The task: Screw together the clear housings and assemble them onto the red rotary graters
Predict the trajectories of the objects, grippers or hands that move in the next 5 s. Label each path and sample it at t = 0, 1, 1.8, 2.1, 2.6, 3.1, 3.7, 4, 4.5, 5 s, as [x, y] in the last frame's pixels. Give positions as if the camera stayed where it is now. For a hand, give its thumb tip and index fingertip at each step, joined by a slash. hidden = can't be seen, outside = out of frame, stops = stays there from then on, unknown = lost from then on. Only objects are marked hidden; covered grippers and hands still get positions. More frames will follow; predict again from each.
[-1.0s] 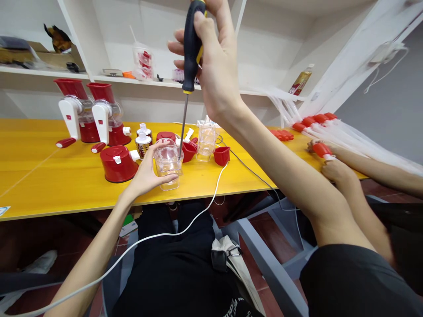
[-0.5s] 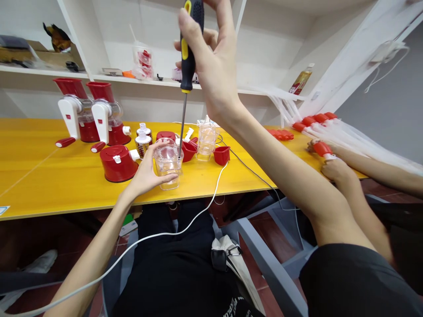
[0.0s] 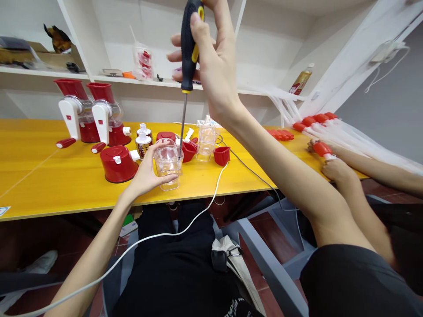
black and yellow screwdriver: [188, 79] [195, 82] [184, 74] [179, 75] [163, 78] [169, 77] [166, 77] [168, 78] [164, 78] [162, 76]
right hand: [185, 15]/outside [194, 26]/[204, 6] outside [166, 4]/outside [131, 15]/outside [152, 8]/outside [160, 4]/outside outside outside/[153, 6] outside

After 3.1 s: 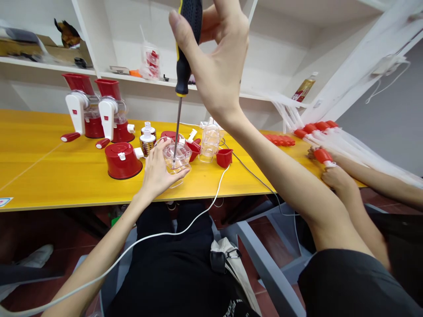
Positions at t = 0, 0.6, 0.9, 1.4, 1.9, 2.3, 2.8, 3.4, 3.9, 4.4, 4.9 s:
right hand: [174, 10]/outside [182, 7]/outside [171, 2]/outside outside/[174, 8] outside outside outside outside outside outside outside

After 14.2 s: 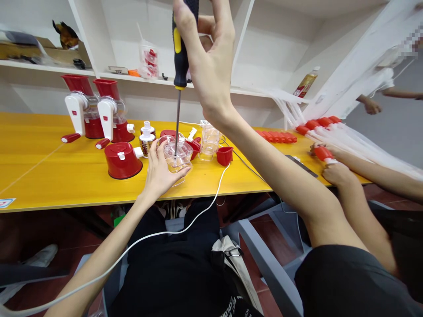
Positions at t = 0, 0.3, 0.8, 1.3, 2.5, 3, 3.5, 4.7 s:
black and yellow screwdriver: [181, 74] [183, 73] [182, 73] [179, 74] [185, 74] [193, 70] [201, 67] [192, 71]
left hand: [190, 169]/[168, 141] [190, 168]/[168, 141] [190, 168]/[168, 140] [190, 169]/[168, 141] [189, 168]/[168, 141] [190, 168]/[168, 141] [192, 169]/[168, 139] [178, 162]/[163, 149]

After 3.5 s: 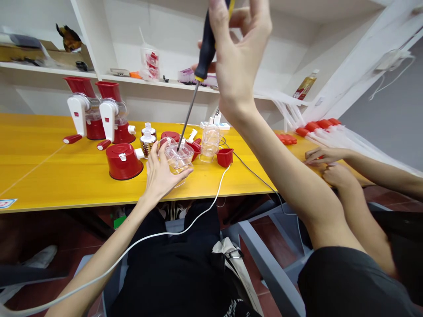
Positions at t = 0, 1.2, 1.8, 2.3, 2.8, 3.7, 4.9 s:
black and yellow screwdriver: [202, 70] [193, 75] [190, 72] [188, 74] [189, 72] [190, 71] [185, 71]
left hand: [192, 170]/[169, 141] [178, 163]/[164, 151] stops
right hand: outside [196, 13]/outside [188, 17]/outside [190, 9]/outside outside outside outside

